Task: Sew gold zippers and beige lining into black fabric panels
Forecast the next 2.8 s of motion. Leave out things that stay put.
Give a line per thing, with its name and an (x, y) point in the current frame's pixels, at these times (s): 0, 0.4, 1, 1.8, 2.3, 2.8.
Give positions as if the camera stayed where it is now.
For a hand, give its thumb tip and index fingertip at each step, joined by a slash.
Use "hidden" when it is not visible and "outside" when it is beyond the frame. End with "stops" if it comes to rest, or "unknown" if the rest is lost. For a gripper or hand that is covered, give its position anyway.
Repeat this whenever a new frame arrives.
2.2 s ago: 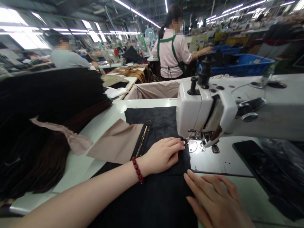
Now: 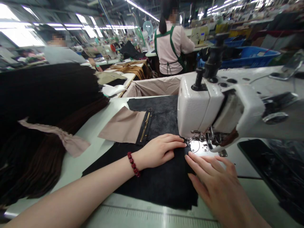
black fabric panel with gold zipper and beige lining: (154, 136) (154, 136) (152, 139) (165, 196) (171, 200) (169, 221)
left hand: (174, 152)/(187, 148) (174, 151)/(187, 147) (174, 152)/(187, 147) (183, 168)/(190, 155) (183, 169)/(191, 153) outside

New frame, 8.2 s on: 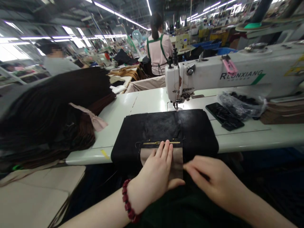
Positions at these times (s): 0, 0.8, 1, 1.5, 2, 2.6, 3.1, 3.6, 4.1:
left hand: (186, 184)/(174, 148) (190, 173)/(187, 167) (188, 174)/(188, 169) (158, 164)/(170, 152) (167, 157)/(171, 152) (178, 147)/(180, 142) (176, 148)/(181, 140) (176, 153)/(182, 142) (177, 158)/(182, 143)
right hand: (190, 173)/(186, 176) (184, 149)/(178, 147) (184, 147)/(178, 145) (185, 141)/(179, 141) (190, 153)/(180, 146) (188, 146)/(182, 139) (185, 154)/(179, 144) (198, 151)/(191, 146) (193, 155)/(182, 145)

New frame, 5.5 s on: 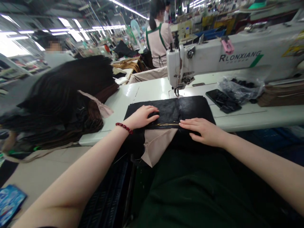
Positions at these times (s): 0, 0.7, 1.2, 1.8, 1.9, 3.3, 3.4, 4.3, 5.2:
left hand: (160, 118)/(161, 112) (171, 117)/(184, 117) (179, 116)/(179, 120) (180, 114)/(182, 113) (181, 113)/(183, 110) (176, 119)/(181, 119) (174, 121)/(182, 121) (172, 122)/(182, 121) (172, 122)/(182, 121)

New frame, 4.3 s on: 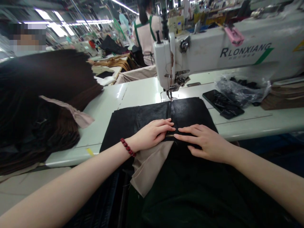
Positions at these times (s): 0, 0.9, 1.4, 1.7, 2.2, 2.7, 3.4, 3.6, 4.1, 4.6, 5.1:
black fabric panel with gold zipper and beige lining: (161, 132) (161, 132) (161, 130) (160, 131) (159, 130) (158, 120) (158, 107) stops
left hand: (165, 132)/(177, 132) (165, 133)/(177, 132) (169, 132)/(174, 130) (167, 135)/(175, 129) (166, 133)/(175, 127) (164, 122)/(172, 117) (163, 109)/(169, 105) (162, 106)/(168, 103) (165, 118)/(170, 108) stops
right hand: (191, 146)/(176, 138) (191, 146)/(176, 137) (187, 144)/(175, 138) (187, 144)/(175, 138) (186, 141)/(174, 134) (181, 127)/(170, 121) (176, 112)/(167, 108) (177, 110)/(168, 108) (179, 109)/(171, 106) stops

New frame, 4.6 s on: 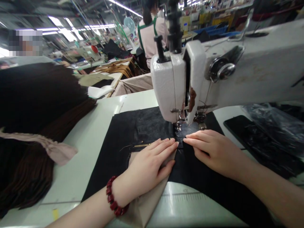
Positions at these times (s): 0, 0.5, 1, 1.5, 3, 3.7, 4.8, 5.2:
black fabric panel with gold zipper and beige lining: (161, 141) (161, 140) (160, 140) (163, 140) (161, 142) (159, 136) (159, 134) (159, 133)
left hand: (173, 162)/(180, 145) (173, 163)/(182, 147) (172, 162)/(180, 143) (171, 161)/(182, 142) (173, 162)/(181, 146) (172, 156)/(180, 139) (170, 153)/(180, 138) (171, 152)/(180, 137)
right hand: (195, 147)/(185, 142) (194, 147)/(182, 142) (194, 147)/(184, 140) (196, 149)/(188, 145) (194, 146)/(182, 139) (192, 140)/(180, 133) stops

